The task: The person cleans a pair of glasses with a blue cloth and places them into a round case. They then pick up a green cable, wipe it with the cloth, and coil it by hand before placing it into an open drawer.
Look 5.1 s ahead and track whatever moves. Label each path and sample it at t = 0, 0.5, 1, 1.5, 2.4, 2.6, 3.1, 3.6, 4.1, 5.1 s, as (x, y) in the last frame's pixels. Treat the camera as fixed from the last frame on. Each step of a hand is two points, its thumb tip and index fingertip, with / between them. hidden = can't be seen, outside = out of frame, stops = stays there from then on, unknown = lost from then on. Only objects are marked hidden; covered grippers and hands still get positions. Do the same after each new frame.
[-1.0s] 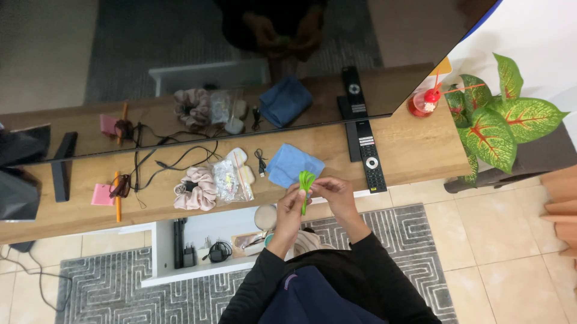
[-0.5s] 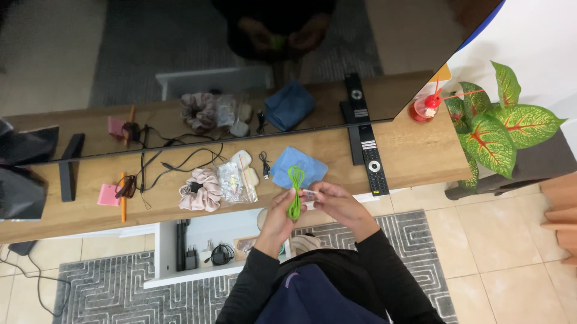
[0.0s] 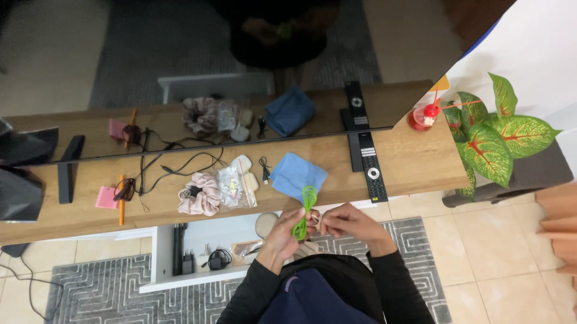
coiled green cable: (305, 213) (311, 212) (311, 209) (318, 218) (315, 197) (319, 193) (324, 197) (323, 204) (328, 201) (263, 255)
left hand: (302, 209)/(311, 217) (308, 209)/(318, 215) (306, 212)/(318, 212) (315, 224)/(316, 227) (305, 197)/(307, 198) (306, 196)/(308, 192) (315, 197)/(322, 205) (307, 197)/(322, 209) (308, 200)/(325, 201) (252, 255)/(249, 243)
right hand: (329, 216)/(327, 225) (330, 212)/(327, 204) (328, 214)/(328, 190) (332, 227)/(328, 205) (320, 206)/(328, 191) (314, 211)/(323, 205) (329, 211)/(335, 204) (327, 195)/(328, 177) (327, 190)/(326, 179) (273, 263)/(271, 252)

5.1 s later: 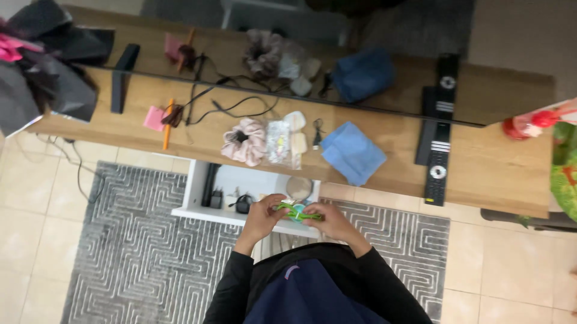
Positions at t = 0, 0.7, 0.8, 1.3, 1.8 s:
coiled green cable: (297, 212) (249, 211) (248, 208) (254, 198) (288, 184)
left hand: (286, 210)/(285, 197) (245, 193)/(245, 194) (243, 190)/(243, 193) (245, 184)/(246, 185) (274, 181)/(273, 178)
right hand: (304, 223)/(304, 211) (246, 221)/(251, 221) (246, 216)/(251, 216) (258, 206)/(262, 201) (298, 189)/(305, 180)

